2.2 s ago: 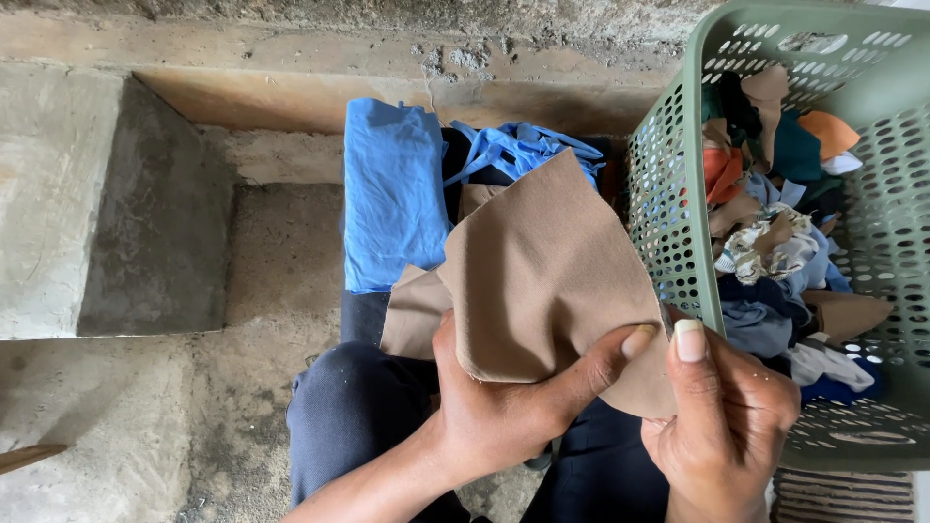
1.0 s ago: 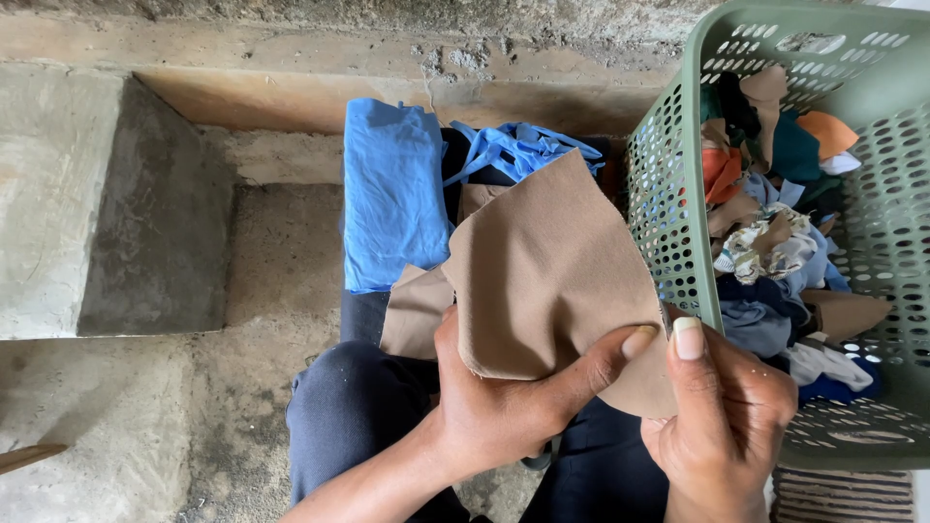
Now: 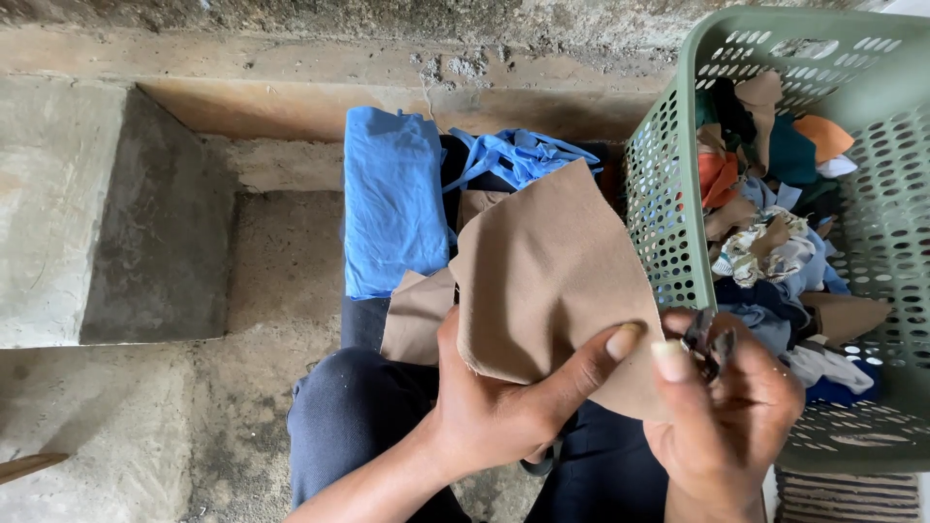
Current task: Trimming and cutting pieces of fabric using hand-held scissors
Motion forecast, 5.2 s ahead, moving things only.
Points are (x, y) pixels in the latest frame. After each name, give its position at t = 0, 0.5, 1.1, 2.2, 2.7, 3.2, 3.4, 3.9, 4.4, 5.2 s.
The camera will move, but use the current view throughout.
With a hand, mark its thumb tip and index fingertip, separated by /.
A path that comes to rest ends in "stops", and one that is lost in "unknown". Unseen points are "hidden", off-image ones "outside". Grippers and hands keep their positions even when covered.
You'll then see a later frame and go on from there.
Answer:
tan fabric piece: (559, 288) (554, 294) (571, 304) (567, 311) stops
small metal scissors: (706, 346) (691, 357) (664, 332) (658, 324) stops
left hand: (621, 335)/(551, 347) (603, 329)/(588, 265) (604, 323)/(547, 276) (606, 333)/(531, 272) (607, 329)/(541, 272) stops
right hand: (670, 350)/(674, 322) (635, 343)/(640, 342) (692, 343)/(656, 315) (678, 337)/(654, 386) (681, 333)/(663, 397) (681, 336)/(655, 389) (678, 333)/(663, 397) (676, 330)/(668, 397) stops

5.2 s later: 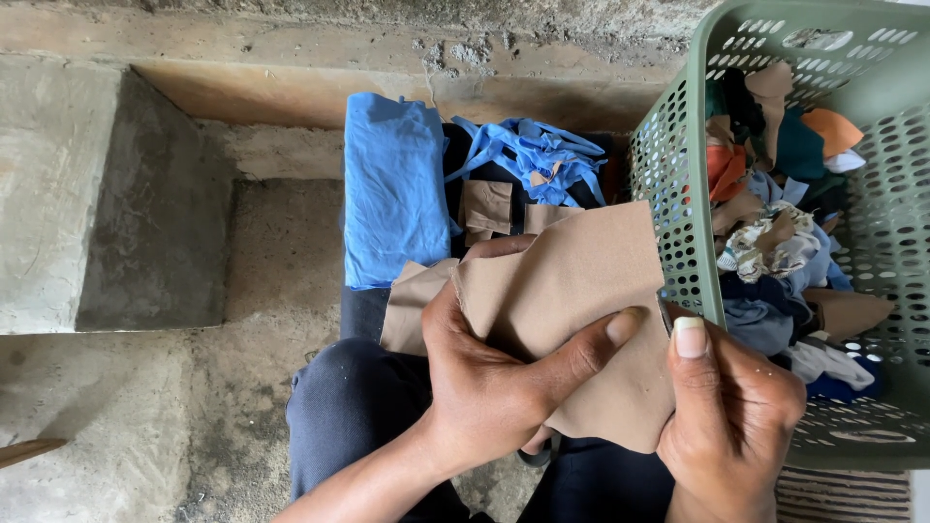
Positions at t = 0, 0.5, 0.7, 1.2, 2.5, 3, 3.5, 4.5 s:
tan fabric piece: (581, 311) (581, 311) (582, 304) (579, 331) (552, 296) (544, 249) (560, 258) (589, 281)
small metal scissors: (667, 317) (673, 319) (699, 339) (704, 361) (716, 340) (743, 289) (780, 302) (703, 302)
left hand: (621, 325)/(552, 260) (615, 323)/(546, 254) (614, 303)/(584, 302) (586, 313)/(567, 231) (522, 247)/(501, 250) (473, 204)/(474, 197) (464, 194)/(469, 191) (576, 261)/(536, 280)
right hand: (685, 329)/(678, 402) (698, 334)/(663, 376) (675, 368)/(666, 321) (648, 352)/(656, 345) (645, 344)/(669, 334) (678, 281)/(681, 296) (716, 289)/(718, 298) (629, 309)/(649, 317)

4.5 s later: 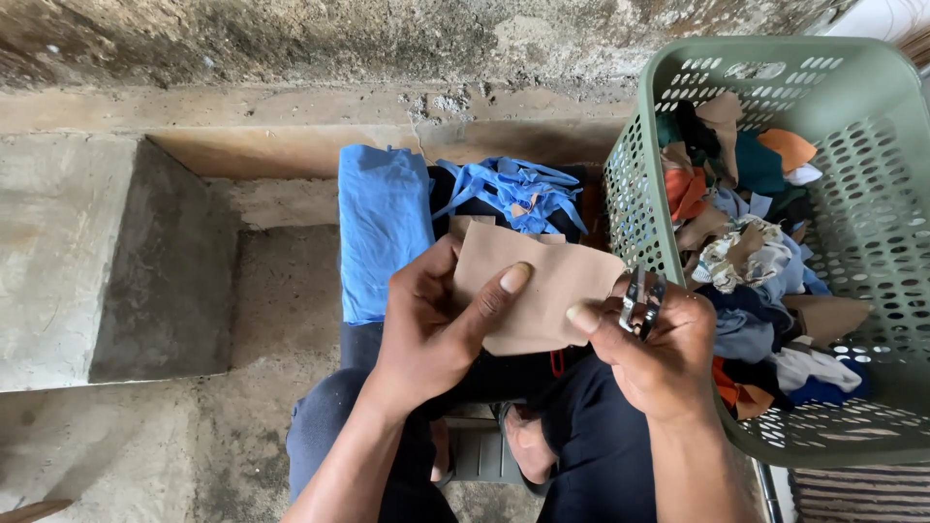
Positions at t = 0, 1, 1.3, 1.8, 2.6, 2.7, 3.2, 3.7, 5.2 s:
tan fabric piece: (538, 293) (463, 289) (497, 239) (496, 230) (515, 322) (509, 319) (517, 323) (514, 315) (533, 304)
small metal scissors: (641, 305) (598, 330) (631, 304) (638, 299) (613, 327) (611, 326) (622, 303) (646, 283) (683, 281)
left hand: (517, 275)/(487, 293) (427, 220)/(404, 286) (470, 268)/(504, 251) (537, 306)/(527, 301) (505, 282)/(487, 208) (507, 281)/(494, 232) (543, 307)/(523, 248) (530, 291)/(526, 263) (563, 316)/(482, 336)
right hand: (580, 317)/(597, 322) (543, 363)/(555, 340) (574, 311)/(585, 296) (587, 305)/(592, 289) (566, 337)/(578, 335) (566, 338)/(572, 322) (581, 307)/(581, 311) (611, 285)/(612, 291) (638, 279)/(630, 291)

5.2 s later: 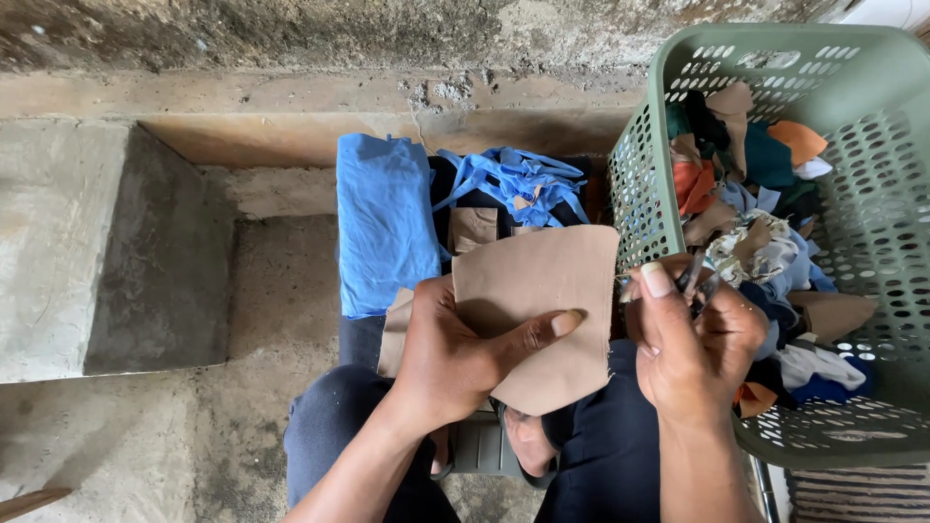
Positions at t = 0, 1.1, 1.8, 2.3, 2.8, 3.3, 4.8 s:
tan fabric piece: (541, 308) (541, 319) (510, 291) (528, 266) (527, 271) (531, 277) (520, 310)
small metal scissors: (697, 283) (738, 248) (622, 329) (647, 312) (658, 311) (664, 289) (632, 316)
left hand: (572, 321)/(487, 341) (567, 338)/(545, 320) (539, 292)/(499, 296) (569, 321)/(556, 301) (563, 313)/(495, 344) (563, 320)/(511, 339) (557, 330)/(521, 326)
right hand: (650, 280)/(641, 292) (697, 247)/(680, 269) (569, 336)/(584, 334) (594, 304)/(610, 298) (609, 299)/(631, 341) (636, 303)/(629, 292) (593, 331)/(591, 295)

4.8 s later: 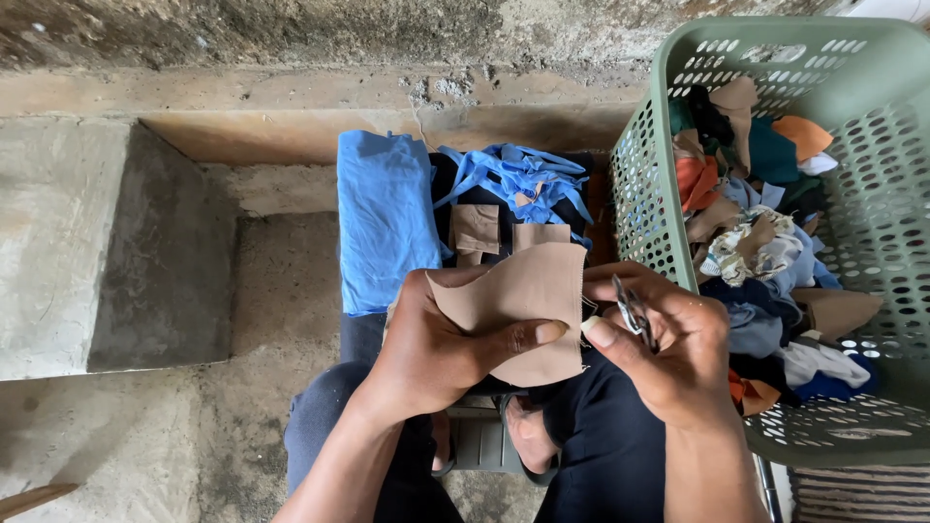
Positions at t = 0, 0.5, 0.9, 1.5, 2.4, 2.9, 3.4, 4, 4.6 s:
tan fabric piece: (520, 308) (530, 321) (532, 327) (503, 290) (503, 290) (508, 292) (508, 297) (510, 307) (516, 316)
small metal scissors: (634, 314) (680, 289) (750, 255) (612, 324) (634, 302) (618, 322) (621, 325) (643, 305) (633, 323)
left hand: (557, 328)/(521, 324) (565, 340)/(560, 301) (559, 347)/(553, 303) (540, 314)/(516, 312) (544, 320)/(511, 315) (545, 319)/(531, 300) (545, 326)/(522, 302) (541, 343)/(526, 288) (546, 351)/(524, 309)
right hand: (594, 329)/(592, 293) (627, 287)/(611, 287) (702, 245)/(684, 262) (571, 331)/(569, 328) (601, 305)/(578, 299) (579, 320)/(575, 332) (578, 322)/(587, 342) (604, 313)/(593, 317) (583, 324)/(586, 329)

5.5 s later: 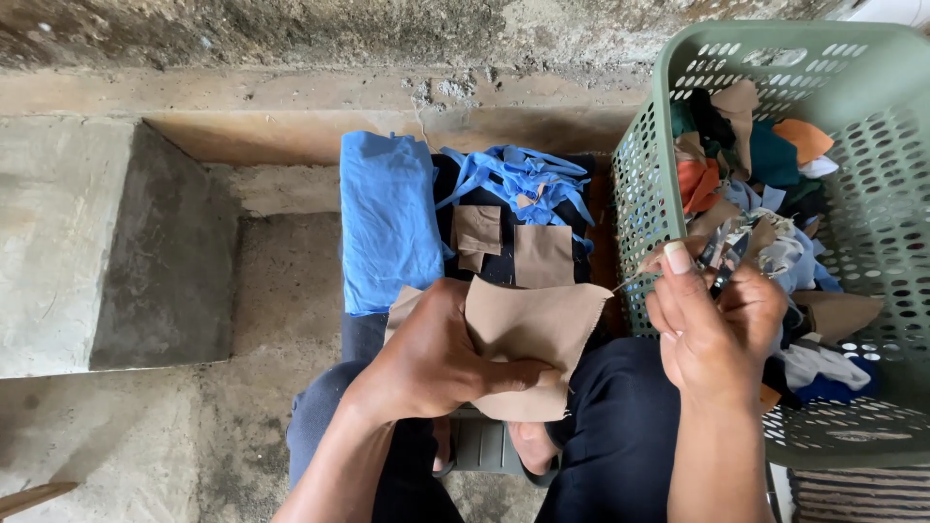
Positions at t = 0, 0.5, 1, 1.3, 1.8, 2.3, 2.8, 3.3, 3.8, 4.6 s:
tan fabric piece: (532, 341) (511, 296) (505, 292) (508, 293) (526, 320) (534, 341) (530, 341) (531, 344) (525, 342) (480, 277)
small metal scissors: (725, 254) (650, 282) (624, 317) (630, 321) (706, 272) (743, 256) (649, 290) (656, 309) (730, 253) (633, 324)
left hand: (551, 377)/(518, 365) (546, 332)/(535, 303) (543, 318)/(524, 311) (547, 320)/(521, 311) (551, 352)/(539, 307) (560, 374)/(532, 355) (560, 373)/(557, 313) (549, 378)/(523, 366) (549, 373)/(512, 361) (504, 263)/(498, 252)
right hand: (675, 255)/(670, 261) (607, 274)/(609, 268) (585, 325)/(580, 318) (587, 319)/(582, 329) (658, 272)/(646, 271) (690, 249)/(667, 270) (623, 307)/(610, 287) (603, 309)/(608, 316) (686, 245)/(668, 260) (573, 332)/(588, 326)

